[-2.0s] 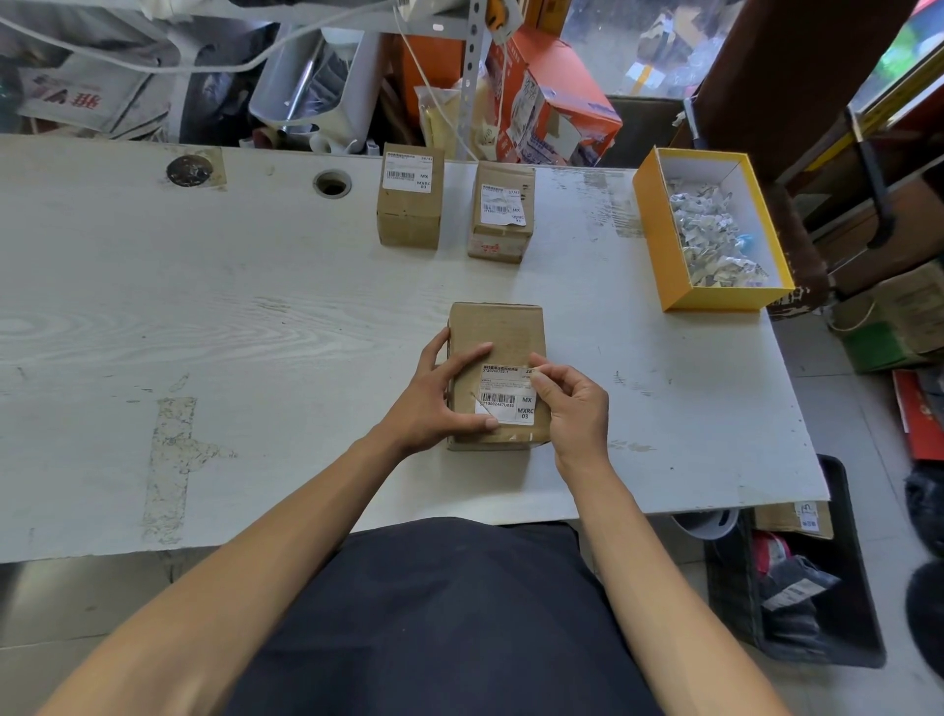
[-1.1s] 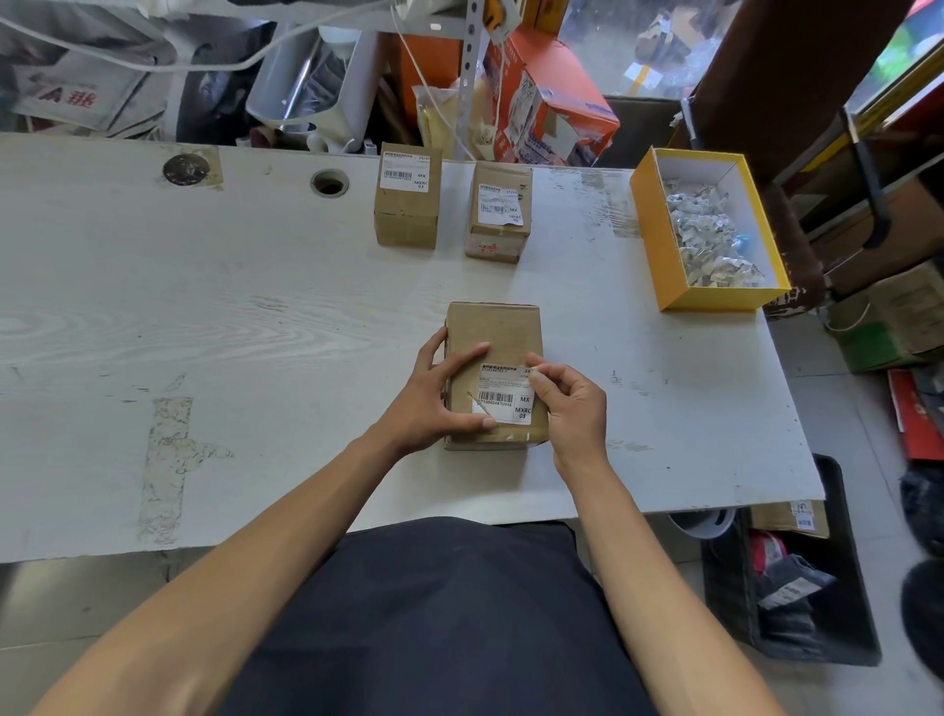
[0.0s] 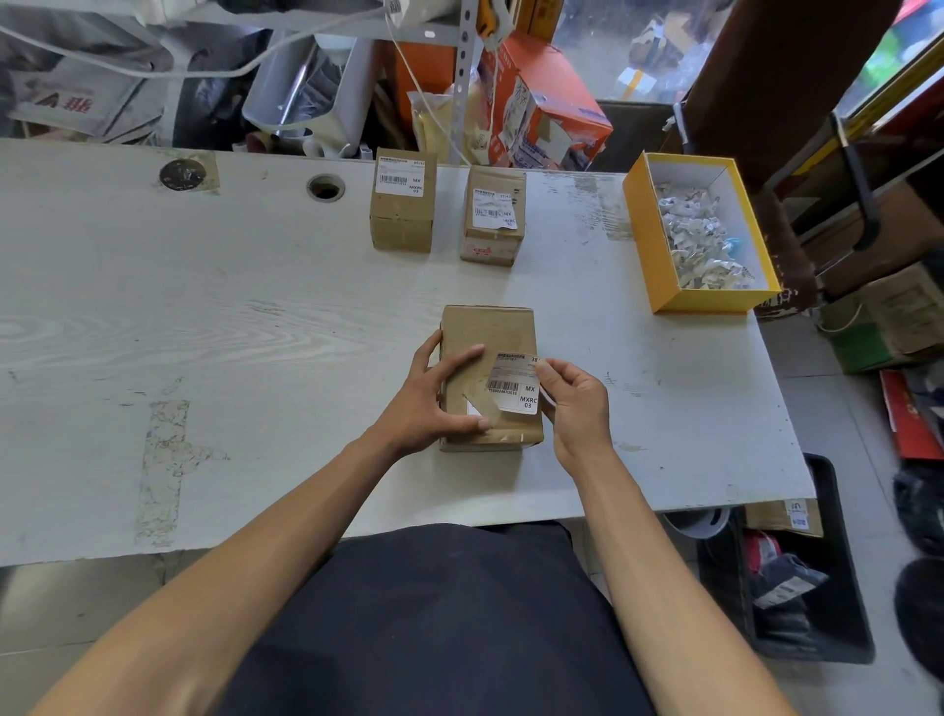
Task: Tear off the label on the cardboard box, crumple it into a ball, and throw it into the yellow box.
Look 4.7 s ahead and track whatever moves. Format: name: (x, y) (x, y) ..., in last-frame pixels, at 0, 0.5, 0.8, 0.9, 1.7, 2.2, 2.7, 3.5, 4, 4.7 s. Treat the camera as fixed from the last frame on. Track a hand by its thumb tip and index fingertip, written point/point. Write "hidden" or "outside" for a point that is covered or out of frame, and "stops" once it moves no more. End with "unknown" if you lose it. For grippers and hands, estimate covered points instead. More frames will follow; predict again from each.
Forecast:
large brown cardboard box: (490, 376) (490, 376) (499, 374) (503, 371) (531, 384) (532, 384) (525, 392) (519, 412) stops
white barcode shipping label: (513, 384) (515, 373) (526, 344) (530, 329) (535, 298) (543, 303) (533, 290) (538, 329) stops
left hand: (490, 426)/(484, 348) (493, 425)/(487, 346) (496, 413)/(494, 342) (497, 404)/(501, 341) (498, 391)/(505, 357) (492, 397)/(487, 375) (479, 372)/(487, 361) (487, 366)/(491, 351) (487, 367)/(494, 363) (488, 367)/(488, 357)
right hand: (538, 366)/(529, 368) (545, 351)/(532, 359) (563, 329)/(551, 335) (557, 329)/(553, 323) (505, 406)/(539, 316) (501, 408)/(543, 320) (504, 404)/(543, 307) (501, 419)/(543, 325) stops

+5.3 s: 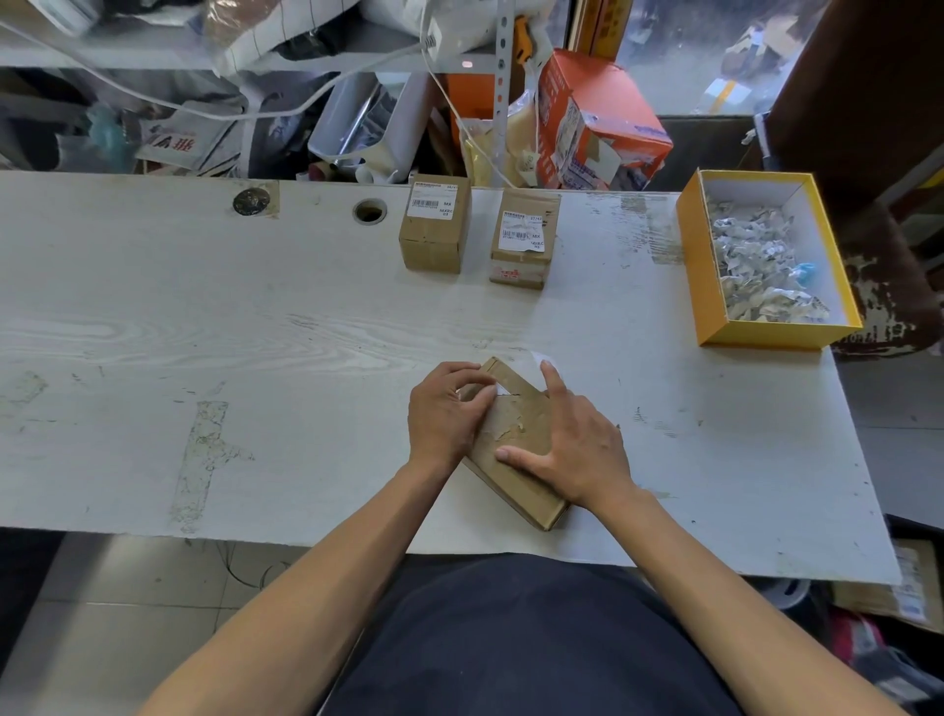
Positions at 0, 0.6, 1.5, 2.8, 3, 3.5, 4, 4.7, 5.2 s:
large brown cardboard box: (521, 440) (519, 440) (520, 439) (519, 442) (521, 442) (521, 443) (521, 443) (516, 450) (520, 408)
white barcode shipping label: (540, 360) (540, 360) (537, 362) (528, 364) (529, 362) (528, 362) (527, 362) (520, 366) (584, 310)
left hand: (490, 388)/(495, 382) (492, 387)/(495, 381) (494, 384)/(495, 381) (486, 381)/(486, 386) (485, 381)/(485, 386) (483, 382)/(484, 387) (482, 380)/(483, 387) (496, 365)/(496, 370) (482, 392)/(454, 353)
right hand: (496, 448)/(550, 356) (497, 447)/(548, 355) (496, 444)/(547, 357) (502, 448)/(545, 356) (502, 448)/(545, 356) (501, 449)/(545, 356) (501, 449)/(545, 356) (502, 457)/(538, 353) (519, 418)/(586, 311)

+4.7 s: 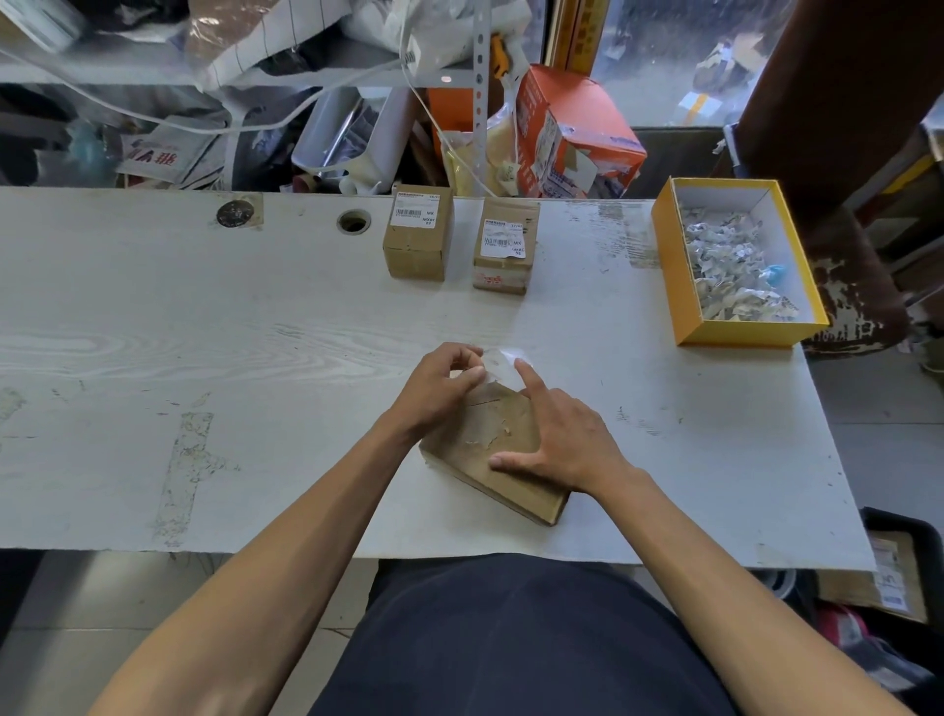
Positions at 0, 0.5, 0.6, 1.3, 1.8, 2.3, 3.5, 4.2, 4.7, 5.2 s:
large brown cardboard box: (501, 450) (504, 409) (499, 399) (489, 406) (491, 411) (488, 421) (484, 431) stops
white barcode shipping label: (503, 368) (563, 311) (566, 306) (533, 347) (506, 320) (496, 313) (484, 325) (475, 291) (466, 293) (478, 292)
left hand: (480, 368)/(480, 373) (467, 395)/(438, 357) (462, 397)/(432, 350) (493, 462)/(431, 358) (496, 435)/(463, 318) (489, 434)/(452, 320) (459, 353)/(454, 322) (454, 313)/(445, 282) (446, 285)/(451, 277) (476, 281)/(470, 272)
right hand: (488, 457)/(521, 355) (504, 419)/(566, 312) (507, 404)/(569, 309) (491, 463)/(535, 348) (493, 423)/(526, 316) (477, 443)/(510, 320) (479, 411)/(501, 320) (486, 267)/(487, 272) (484, 264)/(483, 268) (471, 286)/(471, 279)

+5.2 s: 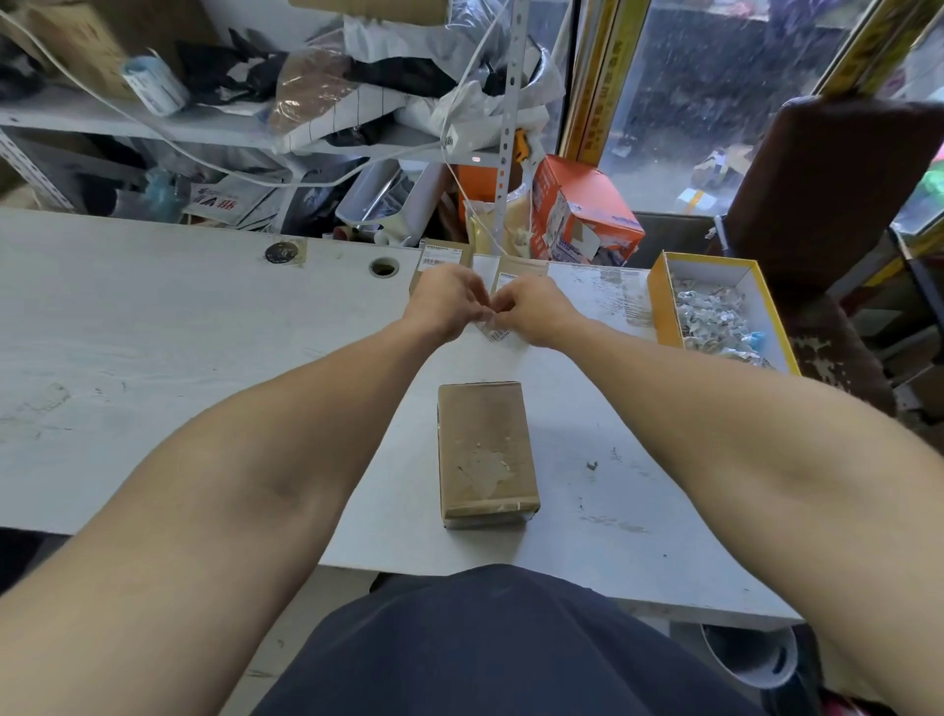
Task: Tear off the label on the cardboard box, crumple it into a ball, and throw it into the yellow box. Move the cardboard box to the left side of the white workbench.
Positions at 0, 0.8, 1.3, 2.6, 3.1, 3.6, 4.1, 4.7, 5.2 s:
large brown cardboard box: (487, 453) (487, 453) (487, 453) (487, 453) (487, 453) (487, 453) (487, 453) (485, 444) (389, 341)
left hand: (490, 315)/(486, 307) (497, 328)/(494, 323) (496, 334)/(494, 328) (742, 243)/(741, 243) (768, 230)/(757, 223) (785, 265)/(743, 225) (673, 307)/(637, 258) (469, 555)/(460, 429) (366, 399)/(360, 307)
right hand: (486, 318)/(486, 314) (500, 330)/(503, 325) (507, 324)/(506, 324) (811, 242)/(795, 245) (815, 235)/(803, 232) (821, 243)/(805, 246) (695, 312)/(691, 279) (490, 543)/(502, 429) (405, 385)/(403, 310)

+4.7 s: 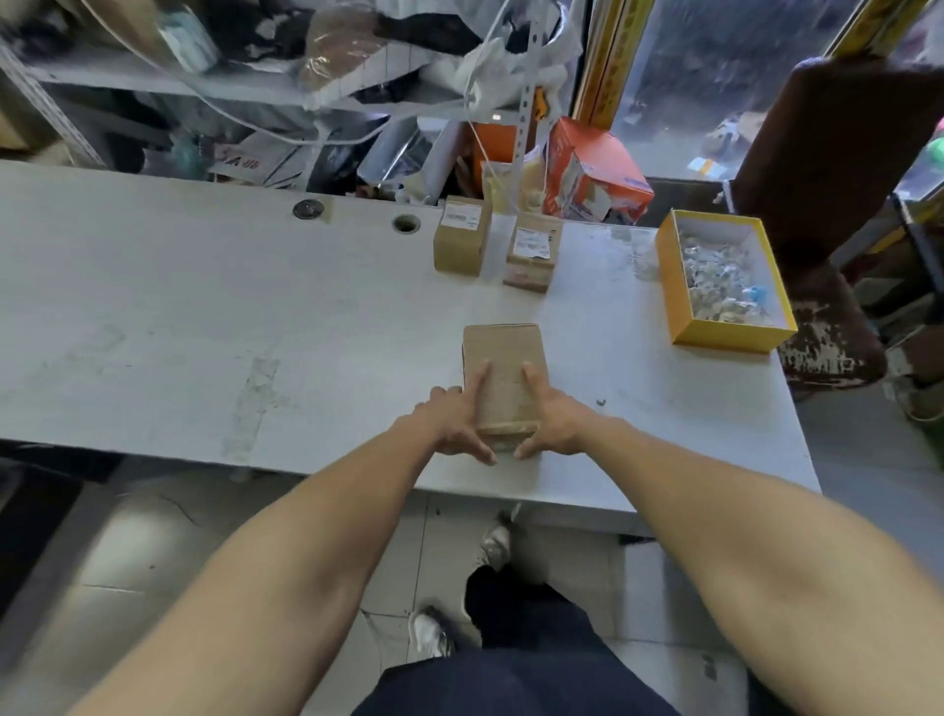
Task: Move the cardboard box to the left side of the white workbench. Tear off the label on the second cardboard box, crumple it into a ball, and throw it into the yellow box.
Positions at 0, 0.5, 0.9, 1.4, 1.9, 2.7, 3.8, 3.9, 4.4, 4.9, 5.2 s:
large brown cardboard box: (504, 381) (416, 289) (378, 226) (387, 228) stops
small brown cardboard box with label: (462, 235) (462, 235) (462, 235) (462, 235) (466, 227) (452, 369) (447, 384) stops
left hand: (495, 465)/(485, 361) (401, 335)/(394, 252) (364, 258)/(354, 189) (404, 235)/(391, 184) (454, 241)/(447, 200) (437, 412)/(429, 348) (442, 376)/(451, 348) (443, 375)/(452, 349) (444, 376)/(452, 346) (441, 375)/(446, 338) (446, 380)/(446, 339)
right hand: (513, 455)/(523, 362) (436, 322)/(434, 256) (379, 252)/(387, 193) (420, 235)/(427, 214) (459, 243)/(473, 211) (464, 396)/(462, 350) (460, 354)/(460, 350) (462, 351)/(460, 349) (460, 351)/(465, 340) (463, 352)/(463, 351) (464, 353)/(463, 354)

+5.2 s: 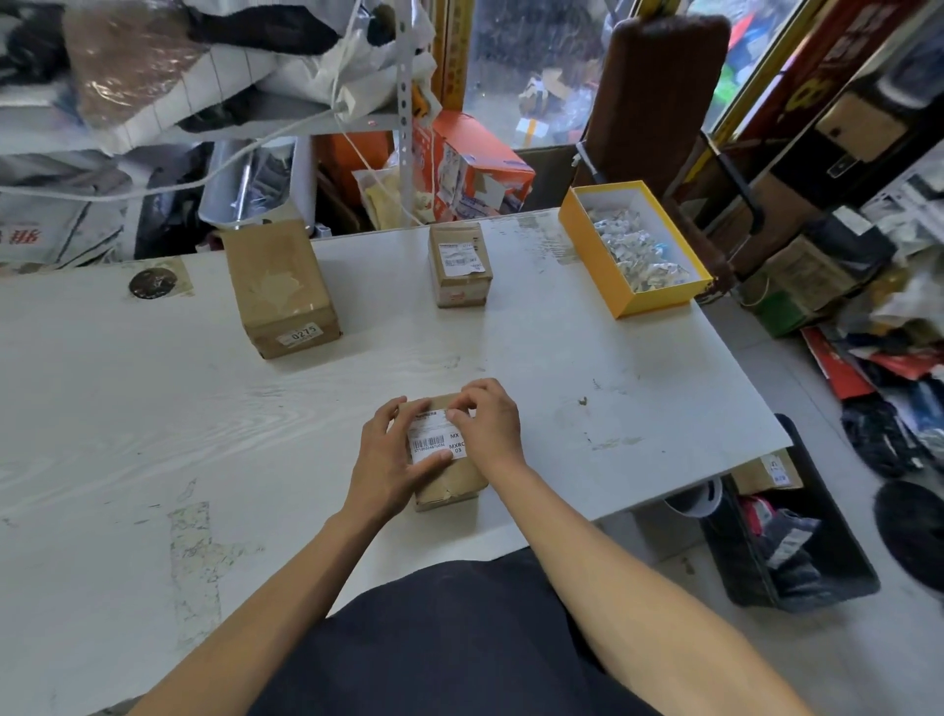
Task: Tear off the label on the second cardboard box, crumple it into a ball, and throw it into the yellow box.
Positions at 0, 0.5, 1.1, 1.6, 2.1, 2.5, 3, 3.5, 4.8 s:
left hand: (450, 450)/(427, 402) (449, 463)/(426, 401) stops

